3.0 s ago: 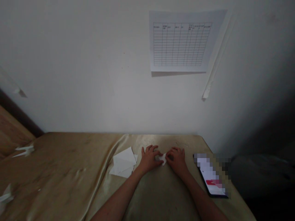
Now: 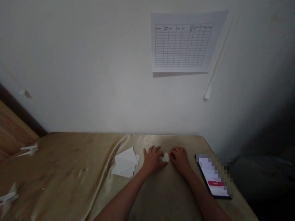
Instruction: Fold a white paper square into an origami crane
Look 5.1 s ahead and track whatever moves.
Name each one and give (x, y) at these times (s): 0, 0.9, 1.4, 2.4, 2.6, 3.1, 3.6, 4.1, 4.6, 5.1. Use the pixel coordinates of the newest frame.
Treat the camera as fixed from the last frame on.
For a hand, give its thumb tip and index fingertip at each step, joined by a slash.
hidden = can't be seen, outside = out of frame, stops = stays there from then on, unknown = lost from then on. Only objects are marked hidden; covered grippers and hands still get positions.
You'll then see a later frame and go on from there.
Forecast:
left hand: (167, 166)/(164, 157) (165, 164)/(163, 157) (163, 162)/(163, 156) (162, 163)/(164, 156) (161, 165)/(164, 157) (162, 163)/(164, 157) (163, 163)/(162, 159) (163, 160)/(162, 159) stops
right hand: (171, 155)/(170, 156) (169, 162)/(170, 156) (168, 165)/(170, 156) (170, 154)/(170, 156) (170, 155)/(170, 156) (168, 159)/(167, 158) (169, 160)/(164, 156) (168, 161)/(166, 161) (168, 161)/(167, 162) (171, 164)/(167, 162)

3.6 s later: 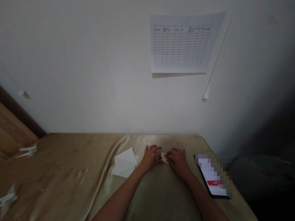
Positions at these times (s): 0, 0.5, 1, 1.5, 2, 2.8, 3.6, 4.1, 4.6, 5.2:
left hand: (163, 163)/(162, 159) (163, 161)/(162, 159) (162, 162)/(161, 158) (161, 159)/(160, 158) (162, 160)/(160, 158) (161, 158)/(162, 153) stops
right hand: (168, 160)/(164, 157) (167, 161)/(166, 161) (167, 161)/(166, 162) (171, 164)/(167, 163) (169, 162)/(168, 162) (167, 157)/(167, 157) stops

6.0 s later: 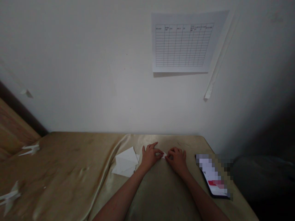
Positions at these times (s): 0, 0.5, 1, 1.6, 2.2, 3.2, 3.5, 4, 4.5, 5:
left hand: (162, 156)/(163, 154) (162, 155)/(163, 153) (162, 154)/(163, 152) (163, 159)/(163, 154) (161, 158)/(163, 154) (161, 159)/(163, 153) (160, 156)/(161, 152) (161, 158)/(161, 156) (161, 163)/(161, 156) (162, 166)/(162, 157)
right hand: (167, 157)/(168, 158) (167, 157)/(167, 158) (167, 157)/(167, 157) (166, 157)/(166, 156) (167, 157)/(166, 156) (173, 160)/(169, 160) (172, 161)/(166, 159) (168, 157)/(165, 156) (167, 159)/(165, 156) (166, 164)/(165, 155)

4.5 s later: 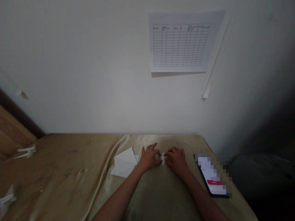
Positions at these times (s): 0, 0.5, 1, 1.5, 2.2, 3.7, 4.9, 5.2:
left hand: (160, 163)/(160, 156) (161, 166)/(161, 157) (160, 159)/(161, 156) (160, 156)/(161, 154) (161, 166)/(161, 154) (160, 160)/(163, 152) stops

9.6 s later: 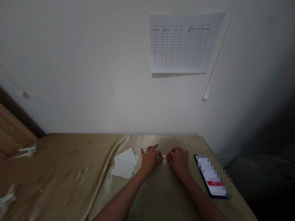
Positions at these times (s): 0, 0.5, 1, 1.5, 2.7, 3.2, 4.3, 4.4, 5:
left hand: (162, 160)/(161, 157) (161, 159)/(159, 156) (162, 160)/(162, 156) (162, 160)/(164, 154) (162, 161)/(163, 154) (161, 161)/(163, 154) (162, 163)/(163, 154) (162, 163)/(163, 153) (163, 167)/(163, 154)

